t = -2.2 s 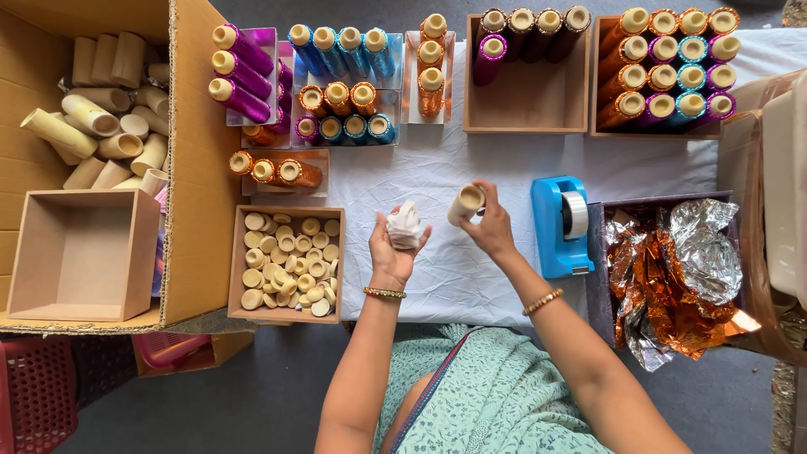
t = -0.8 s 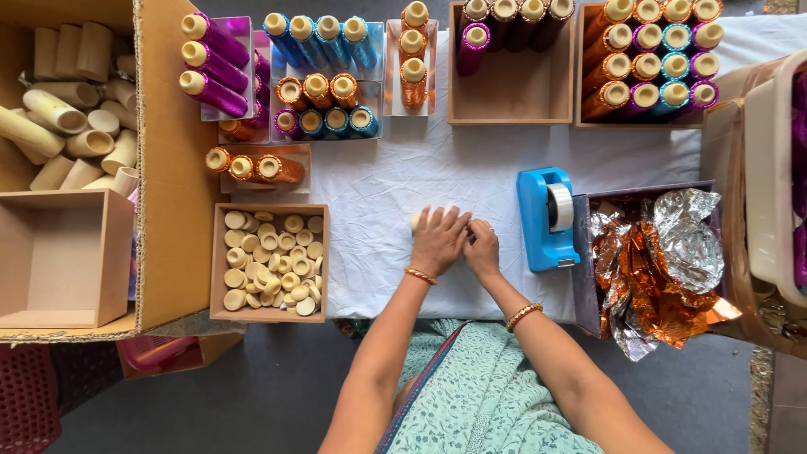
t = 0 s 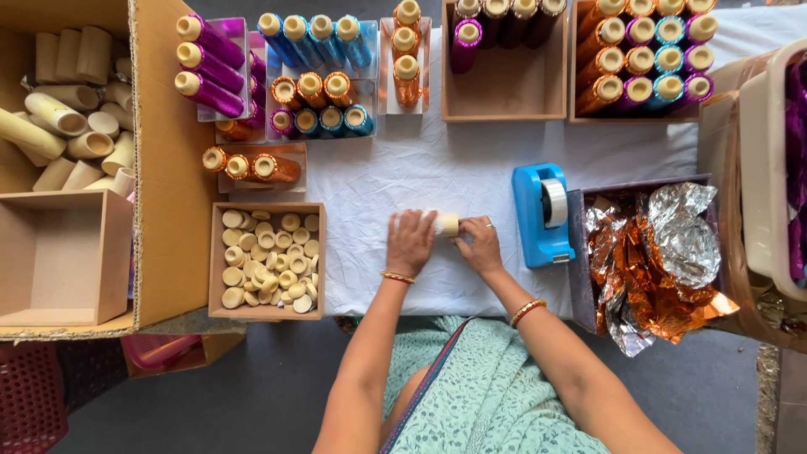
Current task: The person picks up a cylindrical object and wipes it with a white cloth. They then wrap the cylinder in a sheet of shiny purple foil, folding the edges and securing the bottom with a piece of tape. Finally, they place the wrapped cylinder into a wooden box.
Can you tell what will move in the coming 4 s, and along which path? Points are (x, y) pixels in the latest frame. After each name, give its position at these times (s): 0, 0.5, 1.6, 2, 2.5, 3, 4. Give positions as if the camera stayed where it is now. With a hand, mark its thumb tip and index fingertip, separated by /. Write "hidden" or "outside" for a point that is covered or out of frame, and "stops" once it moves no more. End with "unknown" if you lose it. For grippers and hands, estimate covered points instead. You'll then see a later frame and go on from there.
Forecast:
left hand: (436, 232)/(436, 213) (465, 225)/(465, 211) (435, 231)/(431, 216) (458, 229)/(458, 212) (459, 222)/(457, 207) (448, 220)/(448, 207) (464, 229)/(459, 201)

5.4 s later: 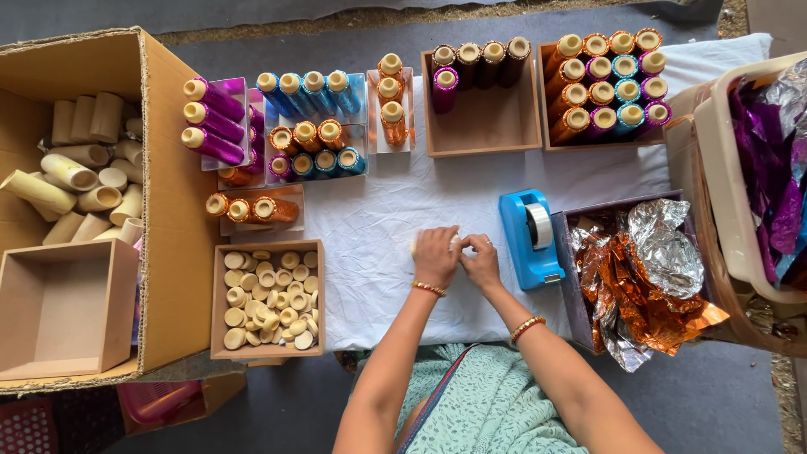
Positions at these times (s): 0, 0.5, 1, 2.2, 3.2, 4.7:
white wiping cloth: hidden hidden (426, 247) hidden (448, 262) (407, 243)
left hand: (450, 240)/(446, 228) (444, 255)/(442, 240) (436, 250)/(432, 242) (453, 254)/(456, 224) (440, 271)/(458, 241) (415, 240)/(411, 231)
right hand: (454, 253)/(461, 248) (449, 265)/(460, 257) (452, 262)/(458, 256) (454, 256)/(459, 249) (455, 265)/(457, 257) (430, 273)/(423, 241)

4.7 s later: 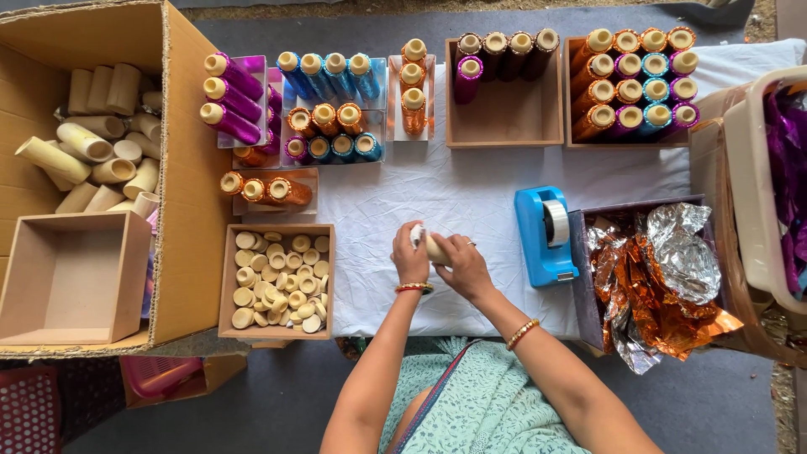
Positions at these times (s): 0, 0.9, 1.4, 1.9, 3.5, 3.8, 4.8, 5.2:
cream wooden cylinder: (435, 248) (433, 249) (433, 249) (443, 247) (454, 213) stops
white wiping cloth: (416, 235) (403, 222) (404, 221) (396, 222) (380, 246) stops
left hand: (425, 232)/(421, 222) (412, 214)/(417, 209) (414, 214)/(419, 210) (391, 216)/(394, 208) unknown
right hand: (438, 266)/(433, 234) (435, 250)/(428, 236) (433, 255)/(430, 238) (444, 254)/(433, 236) (483, 271)/(471, 239) (481, 273)/(469, 241) (482, 274)/(468, 244) (480, 275)/(469, 254)

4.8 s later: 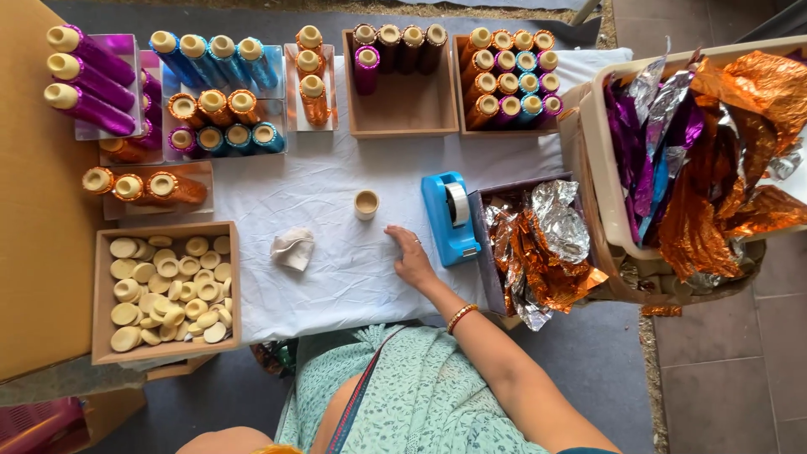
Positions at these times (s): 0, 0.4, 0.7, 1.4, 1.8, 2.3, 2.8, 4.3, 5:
cream wooden cylinder: (366, 206) (366, 206) (366, 206) (366, 206) (366, 206) (366, 206) (366, 206) (366, 206) (393, 187)
crumpled silver and orange foil sheet: (559, 219) (559, 219) (559, 219) (569, 198) (553, 178) (540, 179) (571, 202) stops
right hand: (403, 260)/(387, 232) (401, 261)/(388, 241) (405, 259)/(413, 256) (548, 217)/(558, 205) (548, 216)/(553, 212) (536, 213)/(534, 207) (546, 233)/(554, 205) (390, 272)/(392, 256) (379, 207)/(385, 181)

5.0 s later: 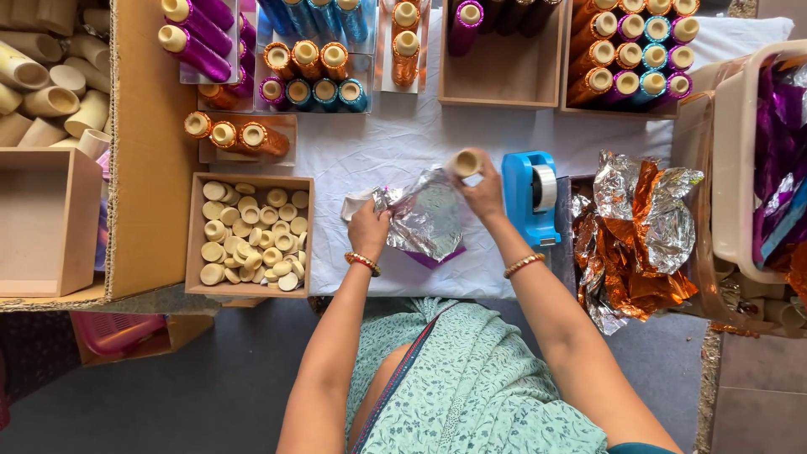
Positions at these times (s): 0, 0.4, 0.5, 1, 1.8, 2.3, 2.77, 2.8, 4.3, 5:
cream wooden cylinder: (464, 165) (445, 208) (442, 210) (445, 214) (443, 220) (444, 216) (452, 223) (452, 223) (453, 220) (461, 213)
purple foil sheet with silver back: (425, 218) (442, 201) (442, 203) (440, 208) (434, 204) (434, 199) (440, 198) stops
left hand: (389, 210)/(379, 209) (417, 187)/(405, 179) (417, 189)/(402, 172) (419, 253)/(442, 242) (445, 267)/(447, 260) (450, 253)/(449, 245) (450, 253)/(448, 246) (450, 253)/(448, 247) (442, 223)/(440, 218) (455, 226)/(470, 200)
right hand: (446, 185)/(456, 158) (448, 220)/(449, 189) (445, 231)/(438, 201) (463, 229)/(449, 202) (460, 233)/(448, 209) (466, 233)/(450, 202) (467, 235)/(459, 211) (468, 236)/(459, 211) (467, 230)/(470, 221) (475, 220)/(476, 215)

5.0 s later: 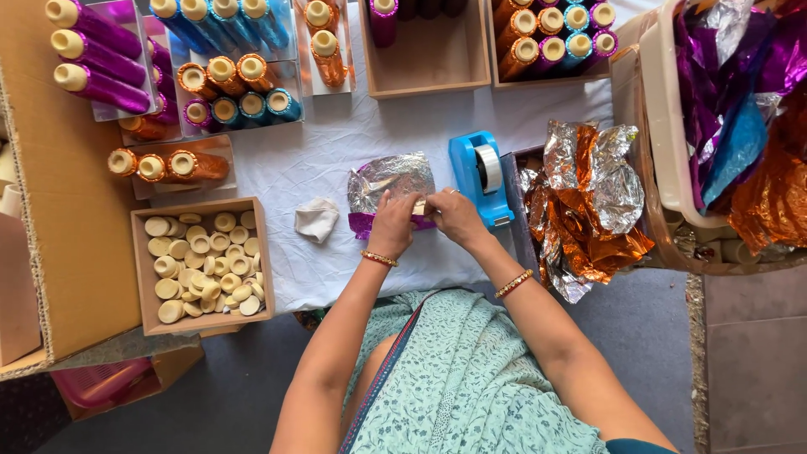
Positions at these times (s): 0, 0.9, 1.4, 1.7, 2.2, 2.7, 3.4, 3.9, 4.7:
cream wooden cylinder: (411, 212) (405, 217) (399, 214) (397, 214) (393, 214) (394, 209) (395, 216) (394, 220) (390, 212)
left hand: (412, 224)/(421, 197) (414, 222)/(410, 205) (383, 297)/(370, 301) (344, 338)/(338, 339) (341, 236)/(347, 225) (362, 174)/(352, 171) (403, 222)/(410, 204) (405, 222)/(411, 206) (404, 218)/(404, 197)
right hand: (430, 215)/(430, 211) (431, 229)/(425, 212) (429, 225)/(422, 205) (428, 223)/(422, 203) (428, 223)/(417, 206) (430, 221)/(418, 203) (425, 221)/(419, 195) (427, 201)/(405, 182) (428, 215)/(417, 204)

